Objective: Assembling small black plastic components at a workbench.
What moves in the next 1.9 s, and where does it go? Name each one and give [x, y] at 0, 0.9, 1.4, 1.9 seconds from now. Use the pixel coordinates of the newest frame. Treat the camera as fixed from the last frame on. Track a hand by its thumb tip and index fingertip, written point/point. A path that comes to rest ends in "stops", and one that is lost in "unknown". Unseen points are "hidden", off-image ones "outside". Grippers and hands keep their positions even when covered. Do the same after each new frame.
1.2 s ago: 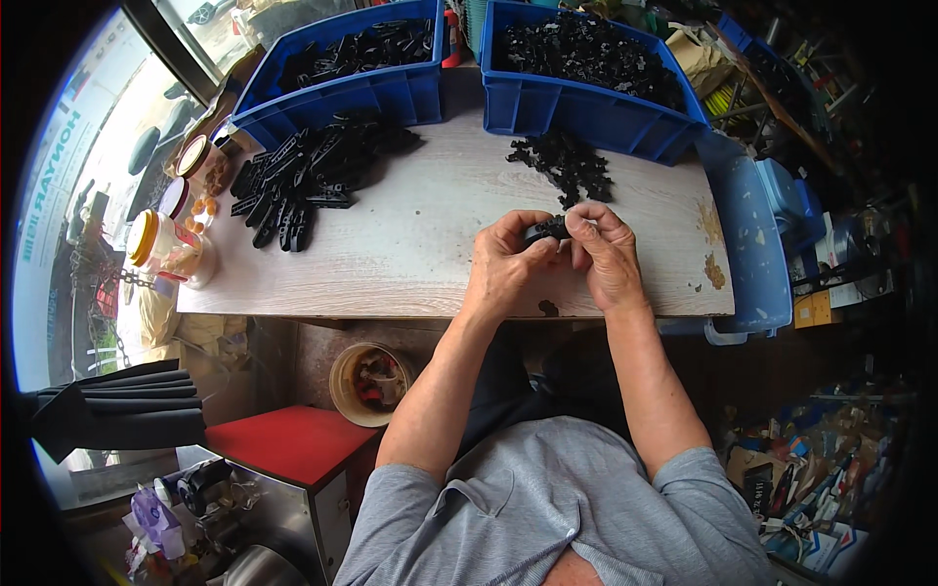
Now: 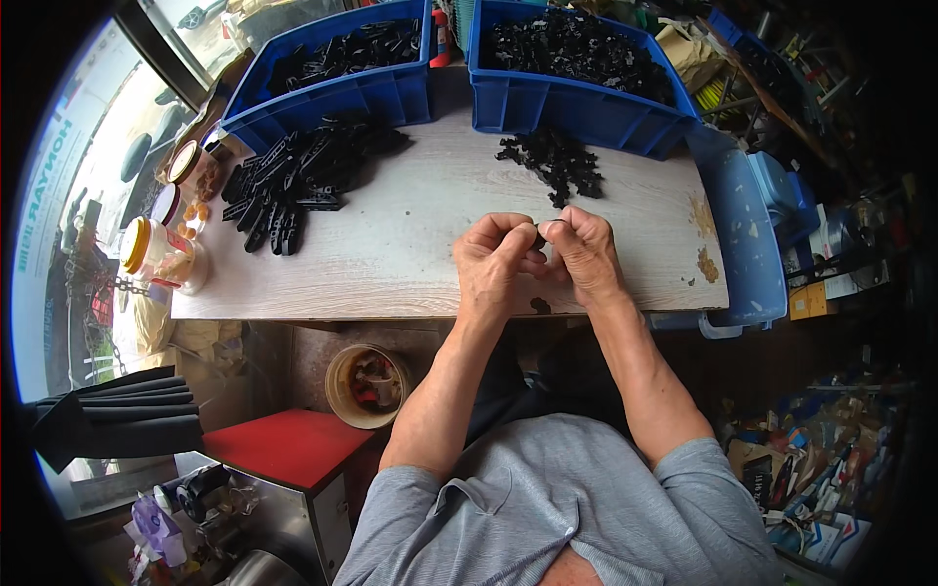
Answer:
left hand: [528, 225]/[531, 226] [538, 209]/[543, 200] [535, 222]/[533, 213] [548, 219]/[545, 208]
right hand: [544, 217]/[556, 240] [689, 212]/[682, 217] [569, 204]/[574, 203] [591, 195]/[591, 203]

